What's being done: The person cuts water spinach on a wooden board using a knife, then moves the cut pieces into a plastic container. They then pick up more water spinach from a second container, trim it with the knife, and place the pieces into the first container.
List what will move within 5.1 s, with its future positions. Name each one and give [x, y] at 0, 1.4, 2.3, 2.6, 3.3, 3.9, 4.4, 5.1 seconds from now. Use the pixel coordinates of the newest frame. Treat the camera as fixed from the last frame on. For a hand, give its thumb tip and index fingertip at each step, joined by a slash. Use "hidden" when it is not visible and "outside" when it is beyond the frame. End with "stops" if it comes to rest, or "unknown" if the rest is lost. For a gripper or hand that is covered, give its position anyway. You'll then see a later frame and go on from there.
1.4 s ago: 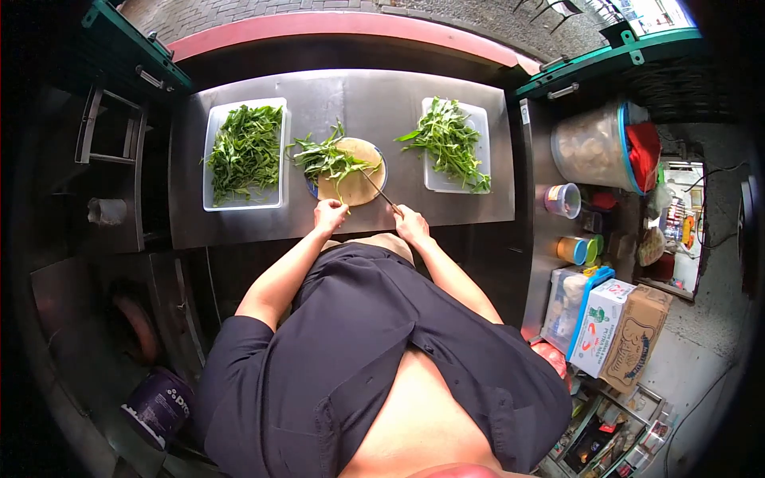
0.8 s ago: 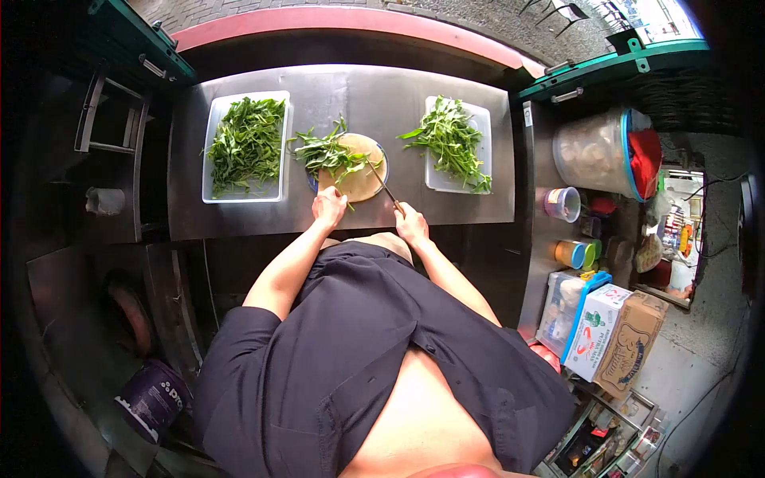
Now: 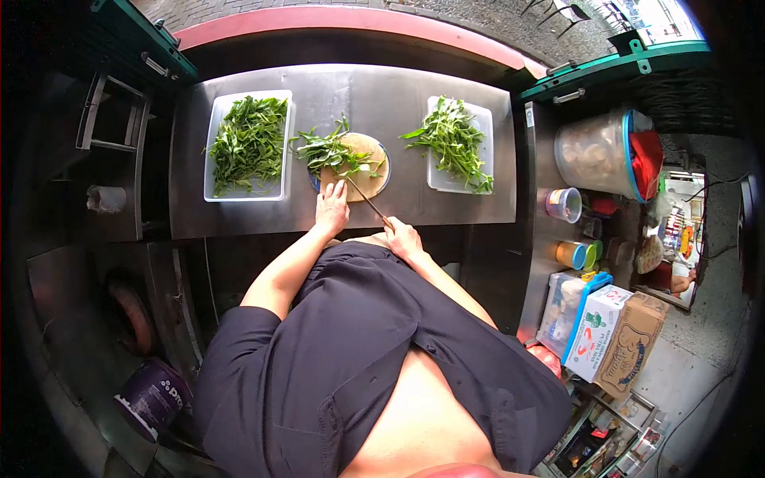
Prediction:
knife with wooden handle: [373, 207] [371, 199] [384, 194] [381, 198] [371, 207] [373, 205] [385, 196] [381, 182]
left hand: [345, 208]/[344, 186] [345, 208]/[344, 186] [347, 189]/[343, 185] [344, 186]/[342, 185] [344, 185]/[342, 185] [342, 186]/[341, 186] [344, 187]/[341, 187] [344, 178]/[340, 177]
right hand: [386, 228]/[387, 222] [387, 218]/[390, 216] [395, 210]/[396, 205] [393, 218]/[394, 213] [383, 225]/[384, 221] [386, 223]/[389, 222] [397, 212]/[398, 207] [392, 204]/[387, 206]

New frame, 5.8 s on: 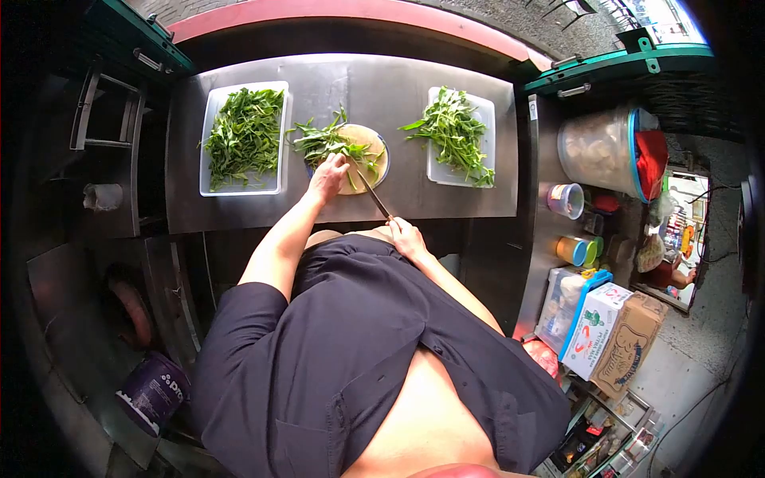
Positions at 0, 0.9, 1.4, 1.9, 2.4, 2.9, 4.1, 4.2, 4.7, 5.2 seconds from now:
left hand: [340, 177]/[348, 167] [333, 186]/[345, 168] stops
right hand: [391, 221]/[390, 223] [383, 215]/[388, 216] [385, 207]/[392, 211] unknown

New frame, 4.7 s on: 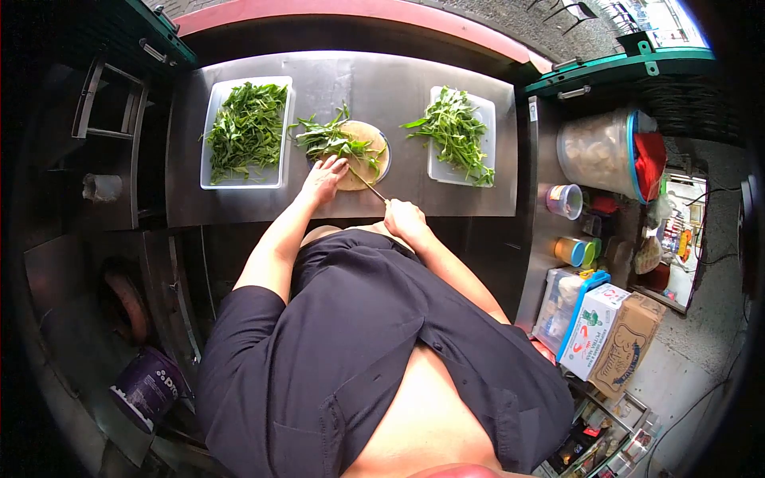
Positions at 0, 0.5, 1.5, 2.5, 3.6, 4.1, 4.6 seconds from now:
right hand: [387, 203]/[393, 212] [391, 208]/[397, 213] [398, 207]/[404, 211] [401, 214]/[407, 214] [388, 212]/[391, 212] stops

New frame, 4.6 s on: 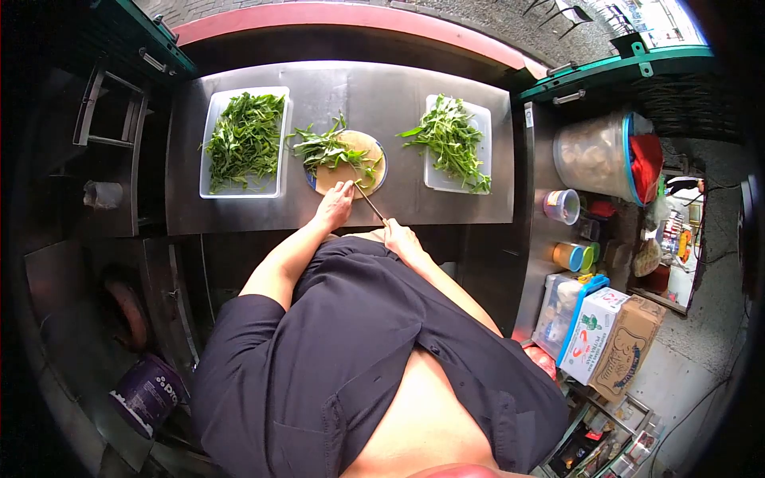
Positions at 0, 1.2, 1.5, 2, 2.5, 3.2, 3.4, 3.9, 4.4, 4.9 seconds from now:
left hand: [348, 206]/[351, 187] [346, 209]/[352, 186] [345, 210]/[351, 185] [338, 211]/[345, 187] [341, 208]/[344, 186] [345, 208]/[344, 186] [343, 210]/[344, 186] [340, 212]/[343, 188] [337, 209]/[343, 184] [332, 209]/[340, 187]

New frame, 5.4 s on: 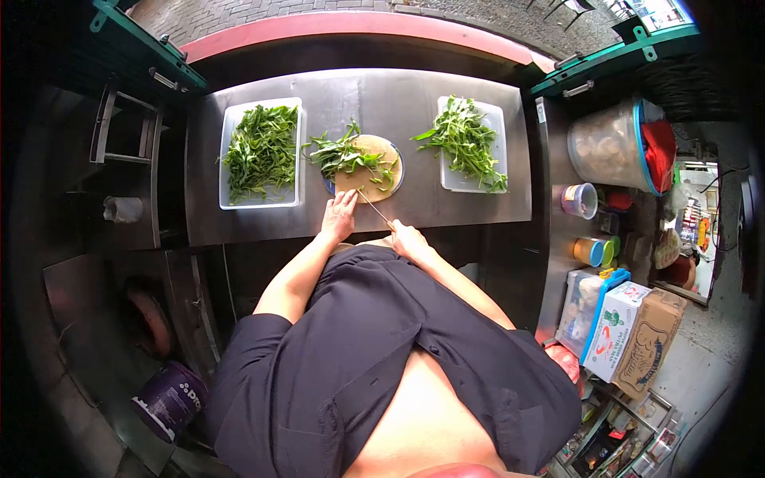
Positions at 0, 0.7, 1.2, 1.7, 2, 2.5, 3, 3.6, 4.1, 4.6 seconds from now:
knife with wooden handle: [381, 215] [390, 217] [384, 201] [427, 197] [436, 190] [426, 178] [431, 185] stops
left hand: [349, 217]/[356, 194] [347, 218]/[355, 193] [353, 212]/[350, 186] [356, 215]/[351, 191] [354, 208]/[348, 184] [358, 214]/[353, 201] [375, 200]/[372, 185] [368, 181]/[365, 177] [329, 163]/[322, 155] [343, 187]/[346, 182]
right hand: [393, 232]/[396, 230] [404, 235]/[407, 235] [398, 223]/[400, 217] [434, 221]/[438, 212] [445, 217]/[448, 201] [426, 200]/[427, 182] [385, 186]/[385, 162] [365, 177]/[366, 172] [359, 171]/[359, 158] [349, 175]/[353, 168]

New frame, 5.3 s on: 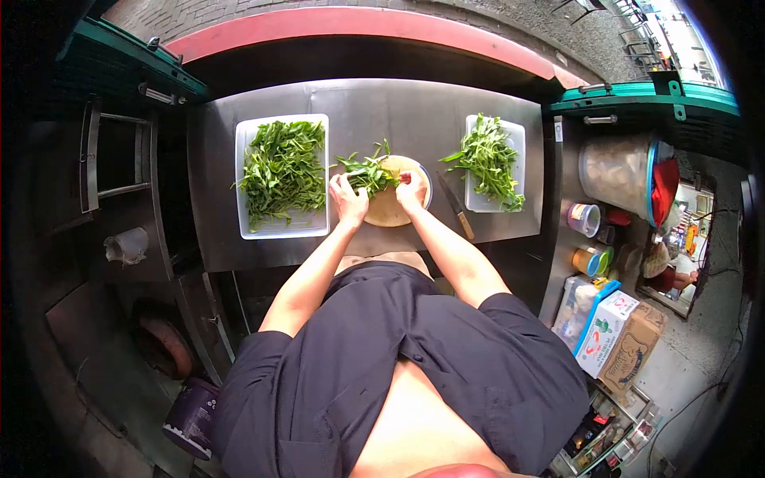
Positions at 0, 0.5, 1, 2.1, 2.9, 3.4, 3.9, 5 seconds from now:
small water spinach sprig: hidden hidden hidden hidden hidden hidden [513, 194] [508, 213]
left hand: [360, 188]/[346, 174] [361, 181]/[339, 172] [377, 191]/[376, 179] [372, 213]/[374, 205] [373, 204]/[368, 192] [440, 222]/[440, 217] [483, 218]/[482, 213] [512, 206]/[510, 197]
right hand: [403, 180]/[403, 174] [372, 154]/[378, 142] [374, 168]/[370, 164] [377, 187]/[369, 181] [390, 178]/[392, 168] [473, 209]/[474, 201] [502, 194]/[506, 187] [502, 217]/[502, 212]

